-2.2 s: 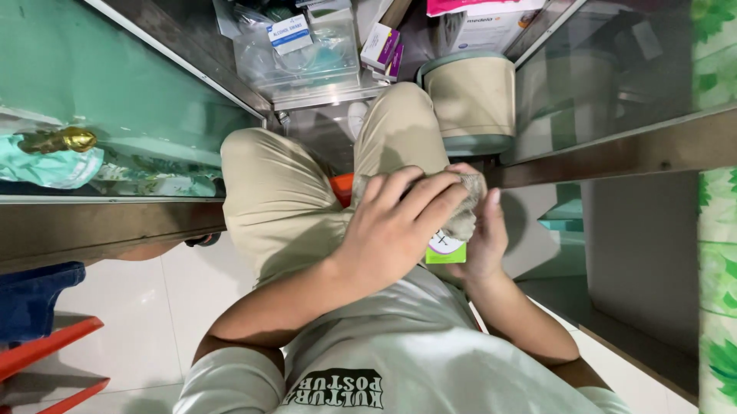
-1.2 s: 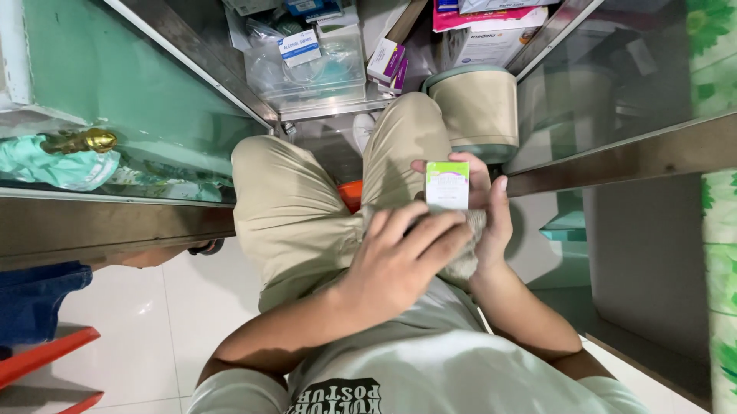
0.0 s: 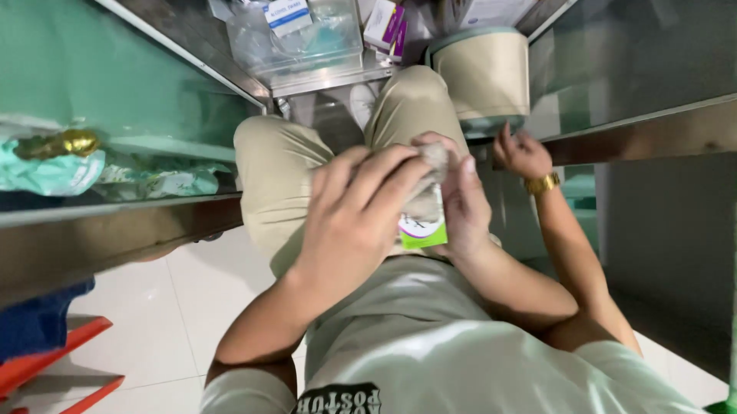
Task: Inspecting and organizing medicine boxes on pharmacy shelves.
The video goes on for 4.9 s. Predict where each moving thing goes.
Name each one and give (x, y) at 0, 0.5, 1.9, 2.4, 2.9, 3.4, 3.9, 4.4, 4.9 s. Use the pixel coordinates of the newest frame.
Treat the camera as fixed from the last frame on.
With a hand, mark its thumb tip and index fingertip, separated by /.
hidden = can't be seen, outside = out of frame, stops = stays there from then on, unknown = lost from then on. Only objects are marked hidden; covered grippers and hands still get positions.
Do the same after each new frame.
gray cleaning cloth: (424, 186) (282, 128) outside outside outside outside outside outside outside
green and white medicine box: (421, 219) (282, 110) outside outside outside outside (165, 8) outside (216, 5)
left hand: (401, 200)/(424, 154) (275, 155)/(270, 105) outside outside (199, 1)/outside (185, 12)/outside (162, 6)/outside outside (217, 22)/outside
right hand: (470, 161)/(422, 141) (308, 81)/(272, 78) (176, 24)/outside outside outside outside outside outside outside

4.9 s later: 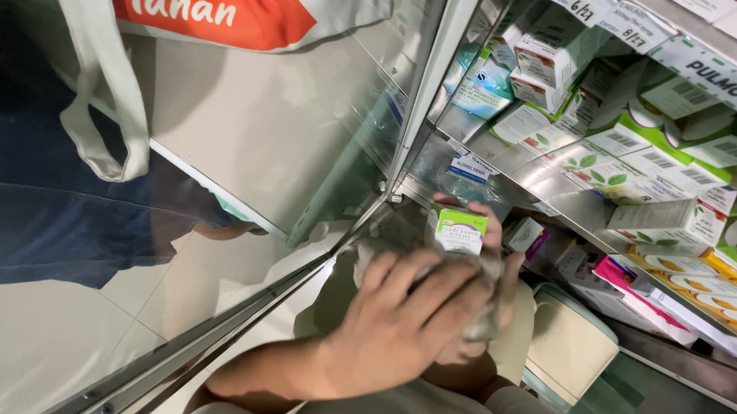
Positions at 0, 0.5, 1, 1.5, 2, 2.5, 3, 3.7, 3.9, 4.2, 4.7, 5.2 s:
gray cleaning cloth: (474, 293) (522, 301) outside outside outside outside outside outside outside outside outside outside
green and white medicine box: (459, 241) (480, 327) (524, 404) outside outside outside outside outside outside outside outside outside
left hand: (466, 312)/(485, 278) (493, 305)/(534, 280) outside outside outside outside outside outside outside outside outside outside
right hand: (518, 254)/(468, 206) (543, 308)/(506, 254) outside/(559, 362) outside outside outside outside outside outside outside outside outside

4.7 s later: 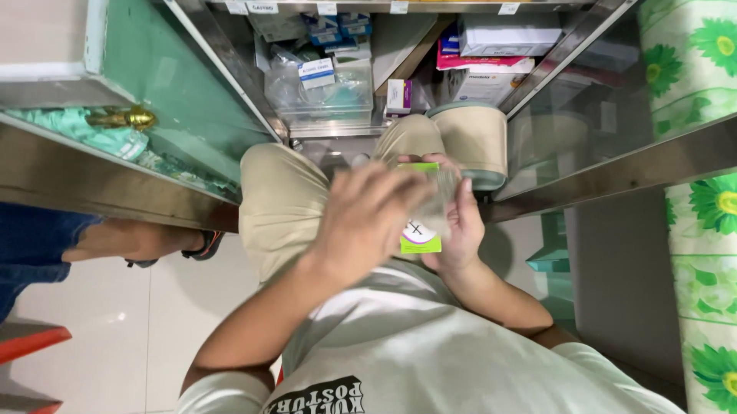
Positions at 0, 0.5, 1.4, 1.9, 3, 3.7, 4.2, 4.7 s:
gray cleaning cloth: (431, 200) (425, 211) (429, 250) (426, 202) (422, 206) (419, 228) (398, 101) outside
green and white medicine box: (420, 213) (414, 216) (415, 191) (424, 207) (411, 215) (435, 186) (443, 48) outside
left hand: (411, 205)/(433, 181) (405, 220)/(426, 197) (407, 268)/(430, 230) (418, 209)/(443, 187) (415, 218)/(429, 195) (407, 240)/(424, 204) (429, 98)/(410, 60) outside
right hand: (472, 181)/(426, 156) (461, 187)/(424, 163) (435, 177)/(403, 172) (447, 197)/(412, 176) (433, 210)/(405, 203) (451, 180)/(438, 140) (434, 91)/(449, 49) outside

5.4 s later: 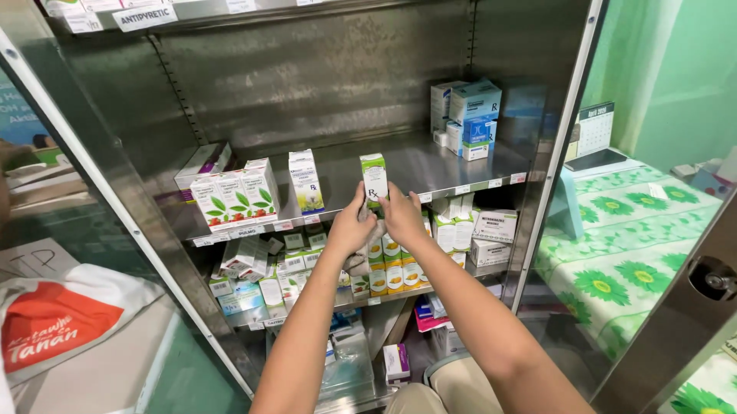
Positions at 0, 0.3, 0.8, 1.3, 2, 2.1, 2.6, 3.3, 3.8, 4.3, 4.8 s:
gray cleaning cloth: (366, 239) (366, 239) (363, 242) (367, 237) (350, 280) (355, 291) (361, 291) (360, 291) (376, 386) outside outside
green and white medicine box: (375, 247) (375, 247) (375, 247) (375, 247) (375, 247) (375, 247) (375, 247) (369, 238) (397, 342) outside outside
left hand: (375, 217)/(364, 184) (375, 218)/(361, 187) (376, 221)/(364, 199) (372, 220)/(365, 202) (349, 256)/(341, 252) (356, 271)/(350, 269) (362, 268)/(359, 260) (366, 258)/(361, 238) (387, 358)/(381, 333) outside outside
right hand: (380, 199)/(387, 185) (378, 201)/(388, 191) (378, 206)/(387, 202) (382, 207)/(388, 203) (405, 259)/(409, 245) (403, 269)/(405, 258) (380, 260)/(371, 232) (379, 255)/(377, 246) (410, 351)/(402, 344) outside outside

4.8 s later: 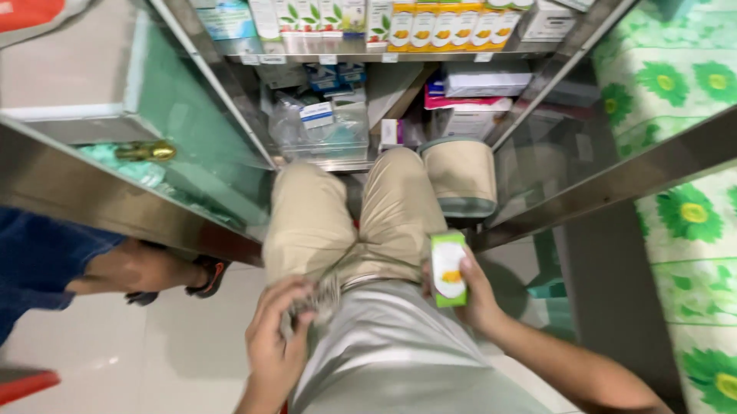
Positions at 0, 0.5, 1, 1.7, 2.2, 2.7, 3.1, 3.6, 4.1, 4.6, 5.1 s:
gray cleaning cloth: (314, 301) (382, 273) (392, 288) (399, 266) (392, 222) (388, 223) (405, 274) (410, 280) (400, 247) (388, 226) (394, 233)
green and white medicine box: (449, 269) (389, 260) (398, 227) (385, 231) (391, 243) (388, 244) (394, 222) (400, 226) (395, 234) (393, 250) (394, 237)
left hand: (319, 312)/(309, 290) (369, 278)/(391, 253) (369, 283)/(401, 257) (385, 268)/(411, 249) (383, 228)/(397, 200) (374, 231)/(384, 191) (398, 278)/(408, 252) (407, 286)/(417, 259) (388, 249)/(404, 219) (374, 218)/(395, 200) (388, 234)/(405, 214)
right hand: (462, 261)/(440, 242) (420, 249)/(397, 230) (431, 212)/(415, 172) (427, 218)/(396, 182) (433, 212)/(397, 184) (428, 218)/(400, 186) (435, 207)/(409, 178) (437, 211)/(413, 184) (432, 215)/(404, 188) (436, 222)/(412, 195) (436, 216)/(412, 190)

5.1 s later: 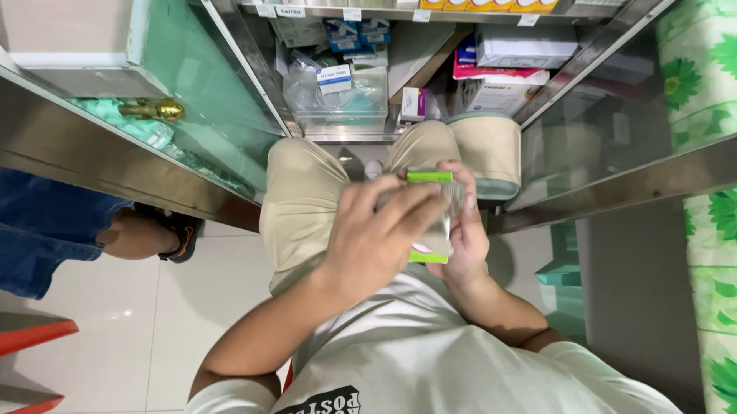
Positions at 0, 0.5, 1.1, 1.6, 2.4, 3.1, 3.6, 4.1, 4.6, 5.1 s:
gray cleaning cloth: (435, 214) (443, 266) (418, 244) (430, 192) (430, 203) (428, 221) (433, 209) (435, 218) (428, 247) (431, 269)
green and white medicine box: (430, 217) (443, 189) (438, 186) (428, 214) (428, 203) (432, 201) (431, 228) (425, 227) (419, 215) (419, 211)
left hand: (427, 215)/(450, 194) (431, 273)/(453, 248) (404, 241)/(433, 224) (420, 193)/(447, 165) (418, 212)/(444, 183) (414, 222)/(443, 203) (423, 217)/(449, 189) (431, 223)/(452, 197) (402, 251)/(436, 230) (425, 275)/(440, 251)
right hand: (477, 197)/(451, 165) (475, 174)/(458, 137) (469, 169)/(424, 151) (456, 188)/(434, 151) (453, 183)/(443, 148) (461, 183)/(448, 148) (456, 198)/(442, 156) (466, 204)/(432, 176) (437, 205)/(423, 166) (439, 203)/(429, 160)

